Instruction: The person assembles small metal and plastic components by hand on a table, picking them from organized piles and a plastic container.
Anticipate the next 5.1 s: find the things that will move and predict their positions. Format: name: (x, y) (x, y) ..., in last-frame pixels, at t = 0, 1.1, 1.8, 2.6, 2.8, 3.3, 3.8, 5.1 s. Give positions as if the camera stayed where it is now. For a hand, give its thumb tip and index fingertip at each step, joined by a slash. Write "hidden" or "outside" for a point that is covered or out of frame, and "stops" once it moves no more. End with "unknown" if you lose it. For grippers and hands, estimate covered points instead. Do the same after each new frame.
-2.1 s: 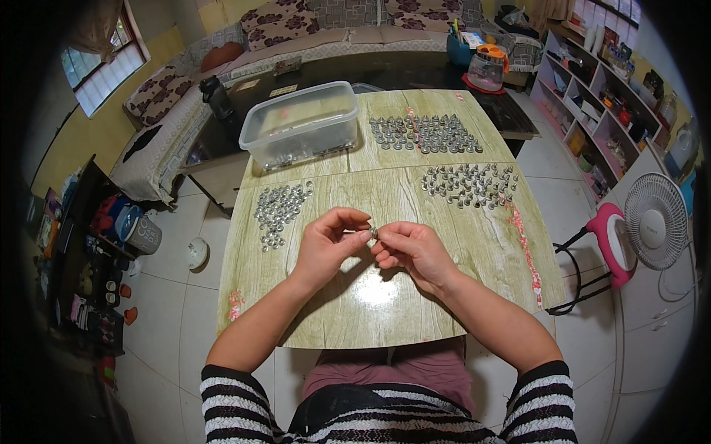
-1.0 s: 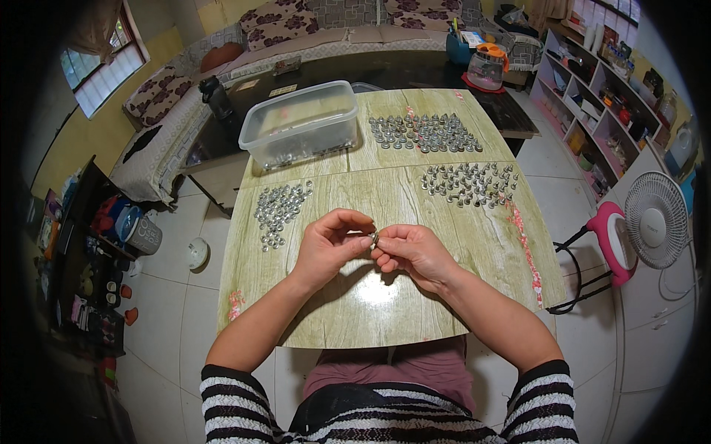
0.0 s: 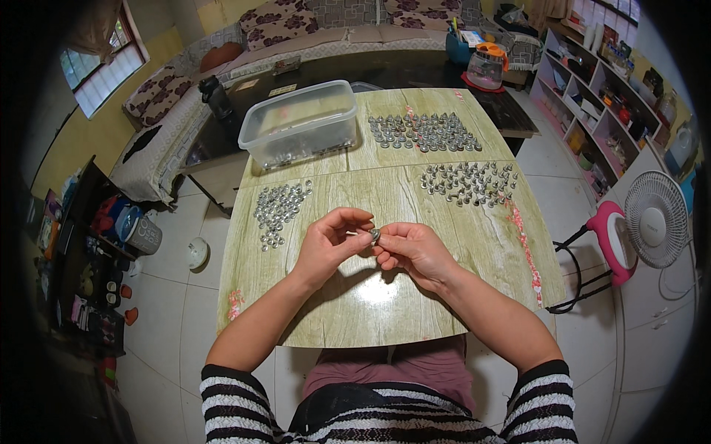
small round metal component: (374, 235) (372, 234) (415, 139) (412, 144) (411, 146) hidden hidden hidden
left hand: (368, 237)/(368, 219) (366, 233)/(364, 218) (411, 143)/(410, 137) unknown

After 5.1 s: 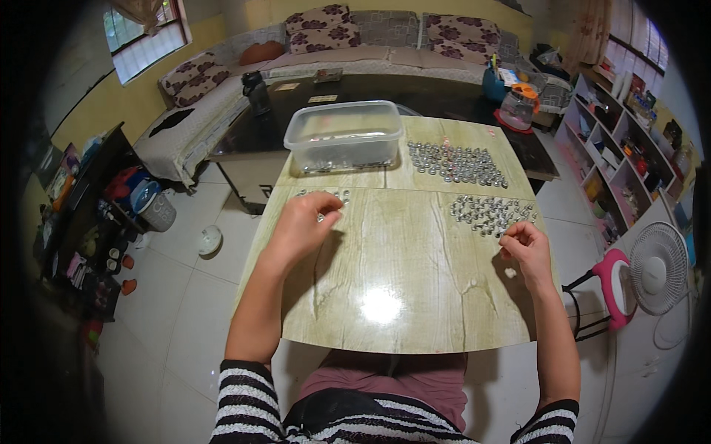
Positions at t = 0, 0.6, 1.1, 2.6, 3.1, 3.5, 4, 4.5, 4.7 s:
small round metal component: (501, 241) (443, 266) (419, 262) (402, 254) stops
small silver cap: hidden hidden (371, 237) (400, 249) hidden hidden hidden hidden hidden
left hand: (339, 216)/(339, 207) (313, 228)/(311, 222) (365, 240)/(366, 234) (394, 252)/(397, 244) (396, 254)/(397, 240) (396, 258)/(397, 244) (400, 257)/(403, 240) stops
right hand: (506, 236)/(511, 236) (446, 270)/(447, 264) (422, 265)/(421, 259) (410, 250)/(406, 251) stops

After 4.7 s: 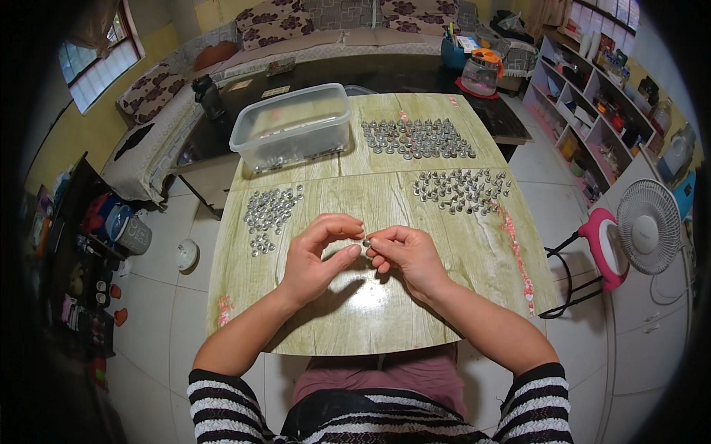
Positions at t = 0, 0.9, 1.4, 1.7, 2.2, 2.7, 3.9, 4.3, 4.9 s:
small round metal component: (366, 243) (365, 245) (366, 245) (364, 245) (367, 244) (373, 246) (377, 177) stops
small round metal component: hidden hidden hidden hidden hidden hidden (493, 208) (493, 202) (469, 226)
left hand: (357, 250)/(358, 232) (360, 252)/(358, 230) (364, 252)/(361, 229) (363, 252)/(360, 230) (364, 252)/(360, 233) (359, 249)/(358, 234) (363, 180)/(364, 166) (315, 208)/(315, 194) (264, 221)/(262, 208)
right hand: (376, 240)/(372, 242) (375, 239)/(372, 245) (373, 239)/(373, 248) (373, 239)/(373, 247) (373, 237)/(371, 249) (374, 235)/(369, 248) (495, 215)/(496, 206) (494, 209)/(500, 202) (471, 224)/(470, 222)

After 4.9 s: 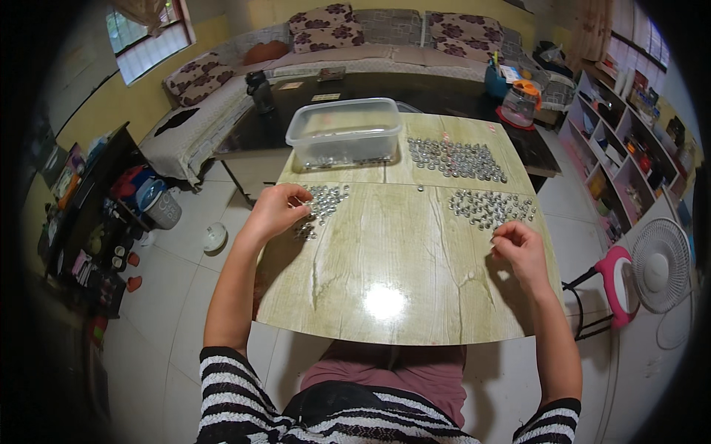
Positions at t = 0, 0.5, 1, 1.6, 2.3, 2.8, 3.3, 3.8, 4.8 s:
small round metal component: (494, 241) (421, 286) (401, 278) (401, 317) (415, 329) (412, 326) (406, 314) (409, 304) (406, 301)
small silver cap: hidden (314, 237) (379, 269) (401, 314) hidden hidden hidden hidden hidden
left hand: (308, 211)/(307, 199) (312, 238)/(311, 230) (373, 273)/(375, 263) (396, 319)/(399, 309) (406, 331)/(410, 316) (403, 331)/(404, 319) (395, 319)/(397, 307) (399, 314)/(400, 288) (399, 308)/(398, 289)
right hand: (496, 239)/(496, 237) (427, 285)/(428, 282) (402, 287)/(404, 277) (409, 323)/(411, 316) (420, 334)/(425, 327) (416, 331)/(422, 323) (414, 319)/(419, 313) (418, 310)/(421, 304) (414, 305)/(414, 295)

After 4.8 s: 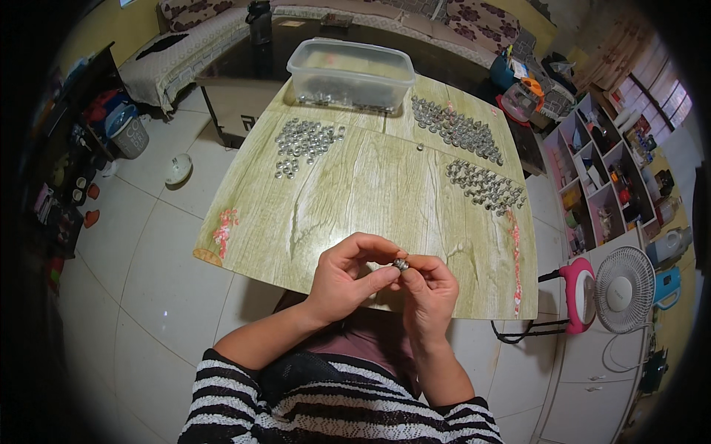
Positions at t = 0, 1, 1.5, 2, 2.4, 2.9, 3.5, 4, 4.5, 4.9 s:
small round metal component: (401, 264) (399, 265) (409, 259) (431, 251) (439, 210) (411, 143) stops
small round metal component: hidden hidden hidden hidden hidden hidden hidden (500, 208) (509, 214) (474, 242)
left hand: (393, 271)/(394, 250) (389, 277)/(391, 239) (398, 267)/(405, 248) (428, 256)/(435, 238) (427, 213)/(434, 204) (406, 143)/(410, 133) (395, 144)/(397, 130) (338, 185)/(343, 171) (310, 160)/(312, 148) (339, 126)/(339, 119)
right hand: (407, 270)/(407, 259) (407, 265)/(400, 257) (417, 261)/(409, 255) (435, 252)/(426, 255) (459, 245)/(445, 234) (495, 241)/(488, 230) (514, 236)/(514, 226) (504, 214)/(507, 207) (514, 214)/(515, 216) (483, 235)/(484, 234)

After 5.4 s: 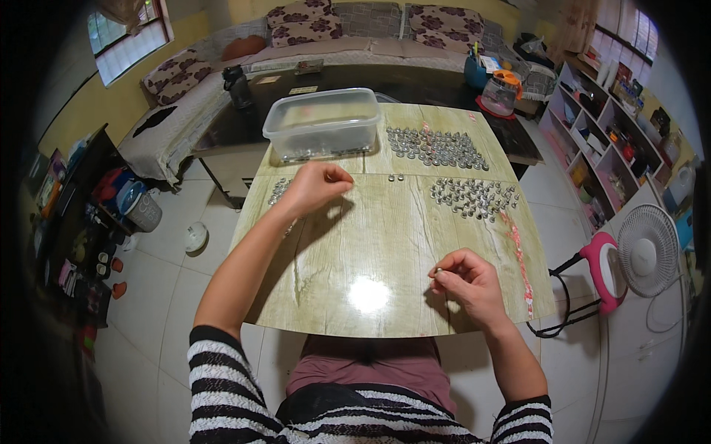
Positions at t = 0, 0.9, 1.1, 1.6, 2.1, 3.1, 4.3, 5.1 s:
small round metal component: (438, 272) (390, 278) stops
small silver cap: (352, 184) (392, 270) (392, 271) hidden hidden hidden hidden hidden
left hand: (348, 186)/(349, 184) (385, 271)/(387, 263) (383, 272)/(387, 263) (386, 273)/(389, 263) (387, 281)/(388, 269) (387, 282)/(390, 268) (383, 282)/(385, 271) (388, 280)/(392, 264)
right hand: (439, 275)/(440, 268) (397, 277)/(400, 272) (397, 277)/(399, 274) (400, 276)/(402, 266) (401, 278)/(396, 272) (402, 282)/(400, 277) (397, 284)/(399, 279) (404, 280)/(404, 275)

